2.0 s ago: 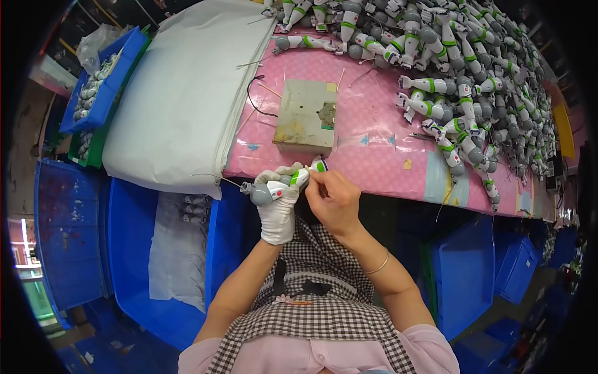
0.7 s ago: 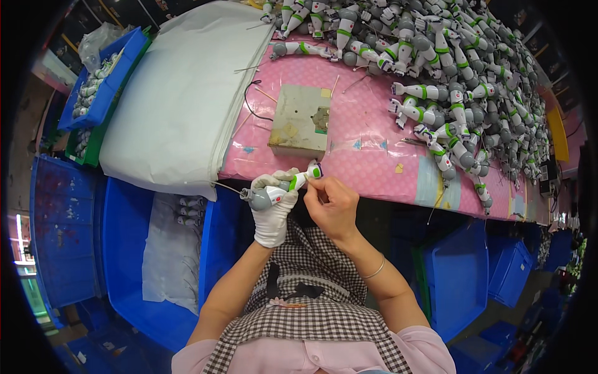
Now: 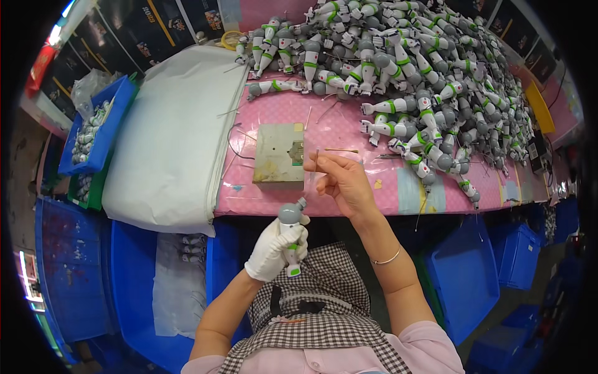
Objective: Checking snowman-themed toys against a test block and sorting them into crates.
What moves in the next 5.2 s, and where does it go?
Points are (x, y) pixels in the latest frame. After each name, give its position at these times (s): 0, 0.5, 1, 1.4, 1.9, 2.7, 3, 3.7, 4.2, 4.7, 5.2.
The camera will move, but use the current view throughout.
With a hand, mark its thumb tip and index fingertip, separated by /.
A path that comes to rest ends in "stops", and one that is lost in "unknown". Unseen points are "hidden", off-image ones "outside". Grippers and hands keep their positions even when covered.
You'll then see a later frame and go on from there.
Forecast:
white, grey and green toy arm: (292, 238) (297, 231) (282, 190) (281, 191) (152, 316) hidden hidden hidden hidden hidden hidden
white, grey and green toy arm: (275, 87) (275, 87) (275, 87) (275, 87) (283, 80) (249, 143) (229, 190) (241, 206) (278, 230) (269, 189) (275, 190)
thin wooden stick: (341, 151) (341, 151) (341, 151) (341, 151) (341, 151) (341, 151) (341, 151) (341, 151) (341, 151) (336, 151) (283, 182)
left hand: (299, 227)/(306, 221) (313, 224)/(311, 215) (286, 175)/(293, 174) (283, 172)/(293, 173) (152, 306)/(152, 310) (195, 334)/(199, 335) (171, 253)/(177, 252) (208, 181)/(247, 171) (254, 198)/(298, 205) (250, 172)/(271, 166) (252, 178)/(278, 177)
right hand: (324, 159)/(313, 158) (320, 158)/(314, 162) (311, 154)/(314, 162) (312, 156)/(317, 164) (303, 83)/(297, 69) (358, 90)/(359, 101) (243, 208)/(248, 185) (281, 218)/(272, 204) (321, 153)/(312, 149) (352, 140)/(352, 134) (294, 189)/(283, 179)

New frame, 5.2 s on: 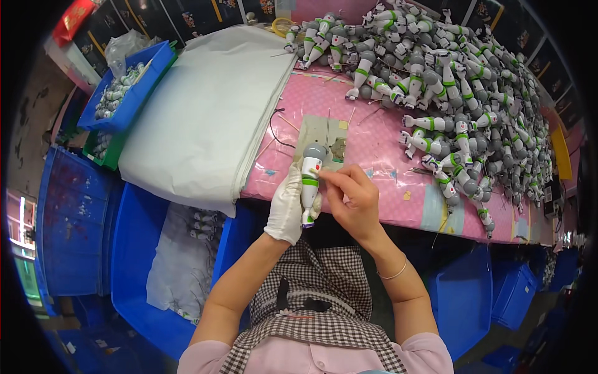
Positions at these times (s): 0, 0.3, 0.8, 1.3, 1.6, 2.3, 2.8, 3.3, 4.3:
white, grey and green toy arm: (310, 181) (312, 183) (313, 183) (313, 184) (312, 184) (315, 179) (310, 179) (308, 179) (302, 191)
thin wooden stick: (322, 175) (321, 180) (325, 180) (323, 173) (323, 174) (321, 200) (317, 203) (320, 189) (381, 165)
left hand: (290, 165)/(315, 169) (293, 170)/(317, 178) (292, 169)/(317, 179) (294, 171)/(319, 178) (292, 170)/(318, 177) (294, 163)/(317, 164) (291, 166)/(313, 166) (290, 166)/(310, 164) (278, 169)/(307, 173)
right hand: (331, 184)/(324, 173) (335, 189)/(327, 178) (339, 188)/(330, 177) (336, 180)/(328, 172) (336, 180)/(328, 172) (337, 200)/(326, 194) (332, 204)/(323, 200) (335, 197)/(325, 187) (392, 163)/(392, 158)

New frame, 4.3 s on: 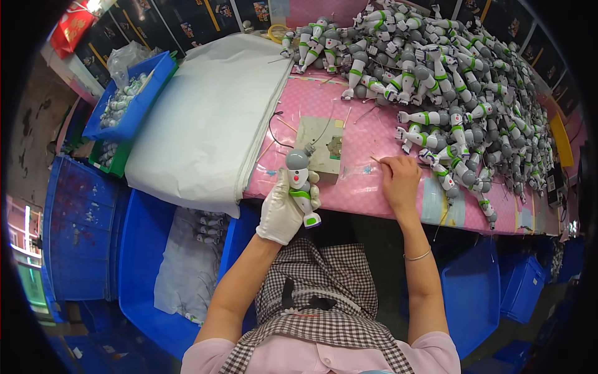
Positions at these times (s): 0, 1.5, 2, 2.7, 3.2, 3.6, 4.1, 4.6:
white, grey and green toy arm: (300, 187) (314, 182) (176, 273) hidden hidden hidden hidden hidden
white, grey and green toy arm: (356, 72) (356, 72) (359, 72) (417, 92) (307, 145) (280, 185) (287, 184) (293, 171)
left hand: (278, 168)/(306, 171) (319, 168)/(323, 170) (170, 260)/(168, 262) (210, 238)/(209, 245) (172, 213)/(175, 207) (263, 164)/(283, 157) (272, 170)/(280, 160) (289, 177)/(277, 167)
right hand: (389, 159)/(388, 154) (348, 143)/(351, 152) (349, 74)/(387, 61) (425, 101)/(424, 93) (320, 166)/(330, 155) (310, 235)/(309, 203) (355, 198)/(357, 172) (323, 170)/(323, 161)

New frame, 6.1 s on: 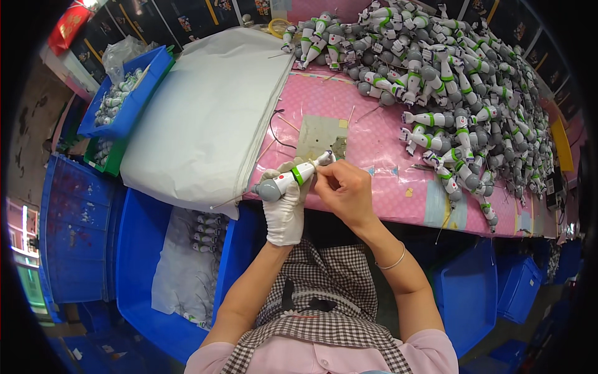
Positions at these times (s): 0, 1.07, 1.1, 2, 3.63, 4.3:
white, grey and green toy arm: (294, 176) (301, 211) (305, 214) (315, 189) hidden hidden
white, grey and green toy arm: (383, 84) (383, 84) (383, 84) (383, 84) (411, 73) (306, 156)
left hand: (294, 184)/(279, 172) (273, 171)/(327, 173) (279, 173)/(333, 178) (325, 179)/(328, 176) (202, 250)/(204, 257) (181, 210)/(183, 201)
right hand: (322, 177)/(324, 175) (370, 155)/(369, 145) (366, 155)/(362, 145) (351, 154)/(352, 152) (434, 88)/(430, 81) (330, 172)/(313, 168)

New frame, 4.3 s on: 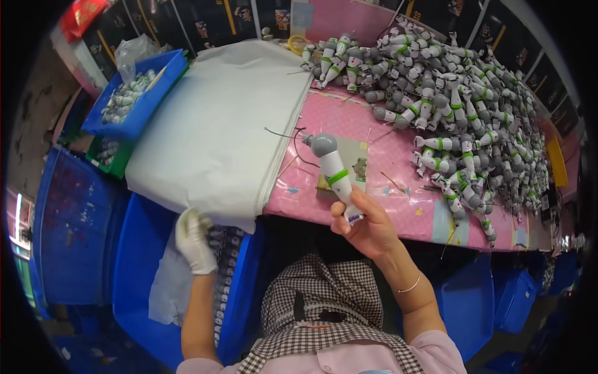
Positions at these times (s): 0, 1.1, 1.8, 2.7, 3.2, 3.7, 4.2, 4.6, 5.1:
white, grey and green toy arm: (335, 175) (321, 188) (320, 189) (307, 179) (328, 210) (343, 228) (341, 206) (341, 201) (316, 209)
left hand: (194, 220)/(195, 210) (321, 189)/(306, 183) (324, 193)/(305, 187) (298, 179)/(283, 151) (299, 180)/(335, 179) (348, 215)/(353, 214) (347, 190)/(348, 190) (347, 185)/(350, 186) (317, 191)/(327, 192)
right hand: (357, 191)/(339, 187) (369, 187)/(369, 182) (340, 194)/(340, 189) (388, 174)/(387, 168) (373, 165)/(367, 162) (377, 172)/(368, 170) (368, 173)/(369, 172) (366, 173)/(370, 177) (412, 142)/(415, 133)

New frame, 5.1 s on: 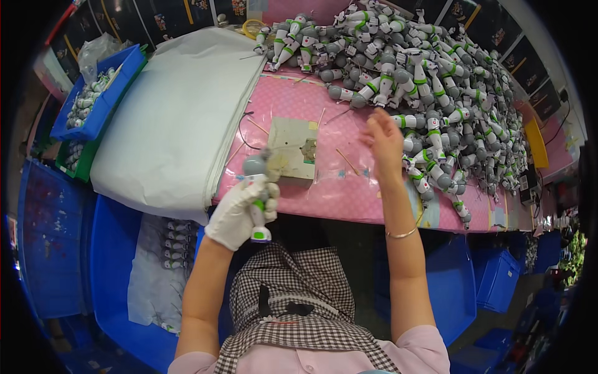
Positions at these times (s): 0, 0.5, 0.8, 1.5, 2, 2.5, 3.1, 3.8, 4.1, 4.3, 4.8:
white, grey and green toy arm: (257, 197) (270, 208) (289, 221) (288, 189) (288, 188) (144, 245) hidden hidden hidden hidden hidden
white, grey and green toy arm: hidden hidden hidden hidden hidden hidden (441, 131) (302, 145) (278, 182) (285, 205) (287, 223)
left hand: (259, 178)/(273, 178) (274, 189)/(286, 191) (303, 211)/(306, 212) (300, 175)/(305, 176) (299, 174)/(304, 174) (143, 233)/(142, 235) (171, 263)/(174, 266) (239, 168)/(255, 152) (255, 157)/(280, 155) (263, 177)/(292, 181) (271, 195)/(299, 206)
right hand: (370, 120)/(375, 111) (322, 150)/(310, 148) (339, 153)/(330, 152) (321, 155)/(322, 157) (318, 157)/(322, 160) (408, 172)/(423, 152) (447, 140)/(452, 134) (333, 184)/(332, 169) (319, 200)/(317, 173) (338, 149)/(325, 142) (340, 150)/(328, 145)

